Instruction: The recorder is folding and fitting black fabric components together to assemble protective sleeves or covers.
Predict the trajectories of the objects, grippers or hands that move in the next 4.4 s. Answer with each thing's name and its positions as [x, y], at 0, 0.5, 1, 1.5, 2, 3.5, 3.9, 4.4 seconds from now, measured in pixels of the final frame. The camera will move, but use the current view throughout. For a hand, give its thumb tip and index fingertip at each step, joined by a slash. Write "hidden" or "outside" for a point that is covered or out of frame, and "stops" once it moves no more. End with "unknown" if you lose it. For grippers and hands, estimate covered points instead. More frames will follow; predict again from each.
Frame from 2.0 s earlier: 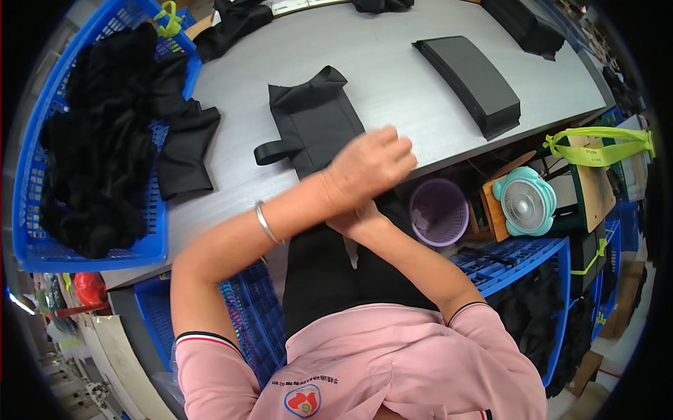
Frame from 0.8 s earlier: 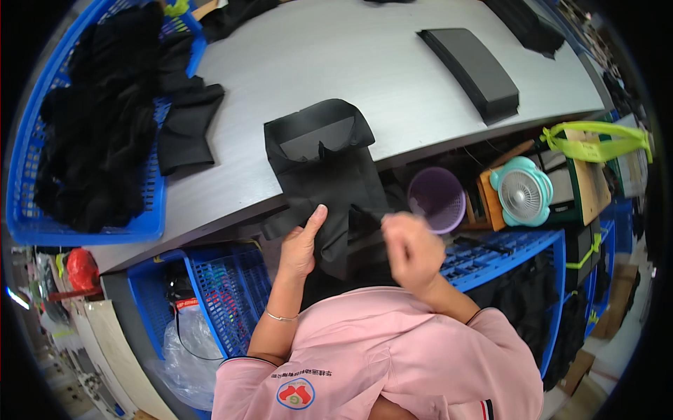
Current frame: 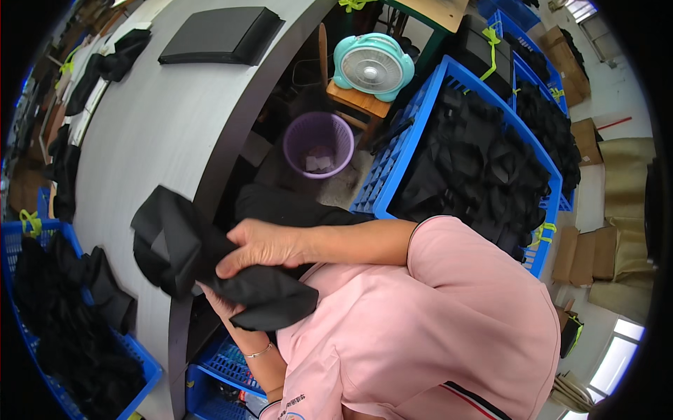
black fabric cover with loop: [219, 260] [335, 159] hidden hidden hidden hidden hidden hidden
black fabric cover with loop: [109, 292] [109, 292] [109, 292] [115, 275] [221, 200] [210, 251] [227, 308] [273, 307]
left hand: [197, 278]/[213, 249] [273, 221]/[228, 189] [146, 273]/[131, 264] [126, 299]/[116, 289] [276, 246]/[273, 231] [166, 240]/[173, 238] [136, 287]/[146, 271] [278, 245]/[250, 211]
right hand: [218, 272]/[220, 268] [359, 143]/[360, 137] [462, 105]/[475, 100] [243, 201]/[234, 197] [163, 169]/[160, 176] [189, 220]/[171, 189] [189, 279]/[206, 297] [339, 257]/[339, 256]

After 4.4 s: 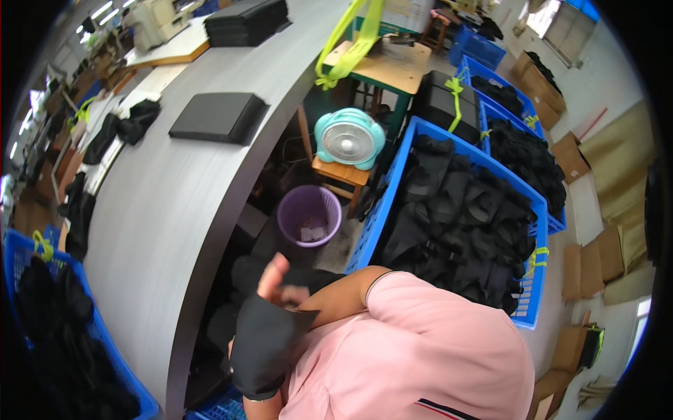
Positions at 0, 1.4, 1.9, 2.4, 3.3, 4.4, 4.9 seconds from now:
black fabric cover with loop: [266, 341] [189, 288] [158, 281] [152, 244] [162, 242] [148, 231] [149, 232]
left hand: [272, 285]/[249, 256] [204, 293]/[187, 279] [164, 305]/[165, 291] [142, 298]/[133, 292] [173, 268]/[166, 261] [158, 258]/[133, 248] [198, 265]/[181, 256]
right hand: [326, 302]/[327, 302] [189, 250]/[175, 222] [171, 238]/[173, 237] [182, 237]/[180, 232] [176, 263]/[182, 256] [212, 134]/[211, 113] [224, 126]/[229, 123]

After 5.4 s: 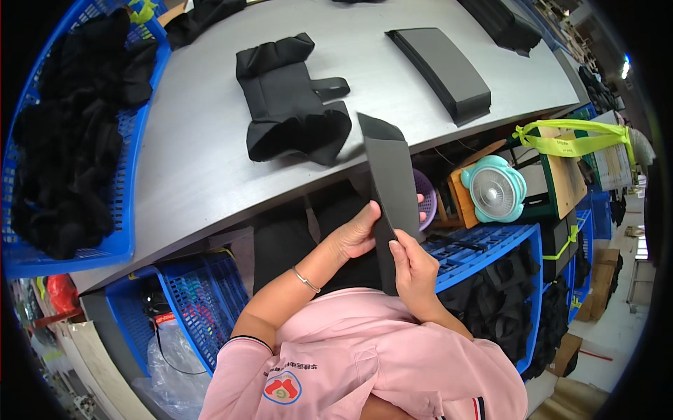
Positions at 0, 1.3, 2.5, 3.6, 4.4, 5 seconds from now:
black fabric cover with loop: [289, 102] [281, 90] [280, 128] [344, 134] [333, 131] [339, 121]
flat dark stiffener panel: [392, 191] [331, 199] hidden hidden hidden hidden
left hand: [377, 198]/[415, 193] [286, 158]/[299, 143] [305, 221]/[322, 206] [331, 207]/[334, 171] [334, 217]/[323, 174] [314, 208]/[319, 194]
right hand: [394, 244]/[395, 229] [347, 202]/[343, 168] [312, 194]/[313, 185] [378, 182]/[352, 158] [362, 168]/[338, 156] [318, 190]/[314, 172]

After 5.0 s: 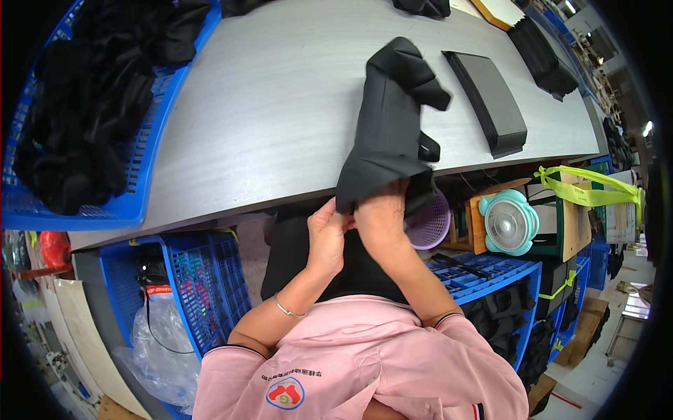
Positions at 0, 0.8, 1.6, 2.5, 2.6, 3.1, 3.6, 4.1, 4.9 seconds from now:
black fabric cover with loop: [389, 128] [367, 149] [371, 220] hidden hidden hidden hidden hidden hidden
black fabric cover with loop: hidden hidden hidden hidden hidden [176, 34] [230, 45] [374, 139] [420, 210]
left hand: [348, 209]/[355, 196] [322, 210]/[314, 198] [318, 199]/[332, 191] [375, 231]/[378, 228] [376, 231]/[380, 227] [191, 93]/[193, 81] [239, 82]/[241, 69] [392, 217]/[400, 209] [376, 179]/[367, 160]
right hand: [356, 191]/[355, 173] [333, 208]/[341, 200] [418, 236]/[415, 212] [456, 311]/[476, 311] [432, 306]/[454, 300] [447, 309]/[451, 300] [426, 252]/[426, 251] [349, 185]/[351, 172] [405, 143]/[403, 116]

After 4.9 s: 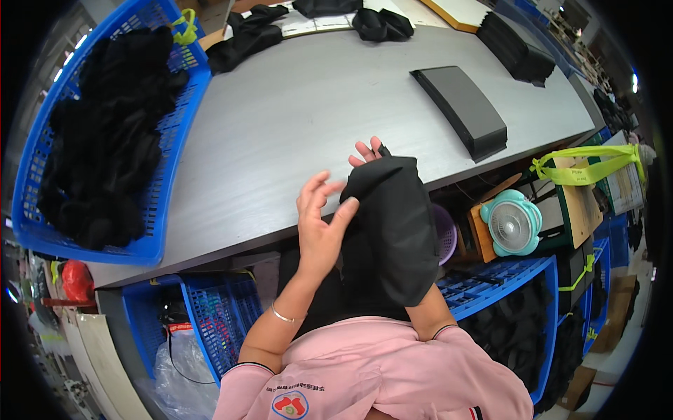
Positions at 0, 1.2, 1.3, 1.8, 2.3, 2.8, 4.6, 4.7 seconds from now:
black fabric cover with loop: [393, 226] [303, 187] [289, 203] [333, 219] [319, 281] [374, 261] [302, 233] [305, 232]
left hand: [352, 204]/[342, 189] [272, 159]/[284, 160] [263, 150]/[275, 153] [323, 200]/[322, 201] [298, 196]/[304, 208] [358, 267]/[372, 238] [317, 243]/[324, 215] [314, 233]/[321, 207]
right hand: [374, 168]/[372, 143] [309, 234]/[306, 206] [323, 265]/[313, 242] [349, 210]/[339, 192] [360, 303]/[345, 285] [329, 225]/[324, 218] [356, 246]/[349, 234] [369, 253]/[371, 239]

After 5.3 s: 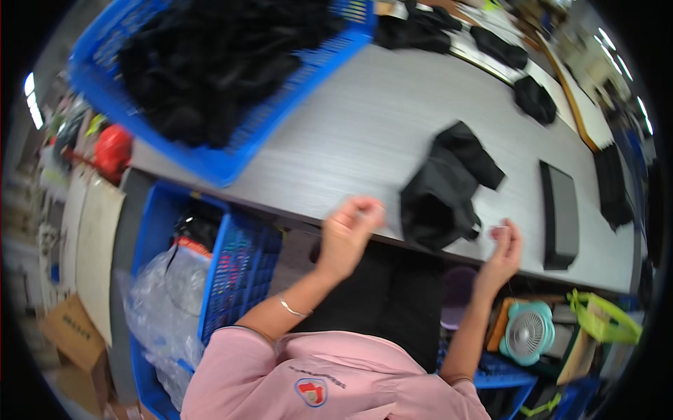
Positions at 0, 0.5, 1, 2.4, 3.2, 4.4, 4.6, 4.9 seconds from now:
black fabric cover with loop: [447, 189] [464, 203] [468, 205] [459, 180] [453, 175] [462, 174] [456, 172] [451, 179]
left hand: [385, 211]/[387, 202] [442, 191]/[456, 192] [443, 216]/[452, 194] [433, 199]/[447, 188] [442, 160]/[437, 158] stops
right hand: [504, 229]/[507, 219] [480, 239]/[480, 219] [497, 243]/[475, 222] [473, 229]/[479, 234] [422, 257]/[427, 250] [434, 215]/[437, 209] [422, 216]/[426, 215] [487, 226]/[495, 222]

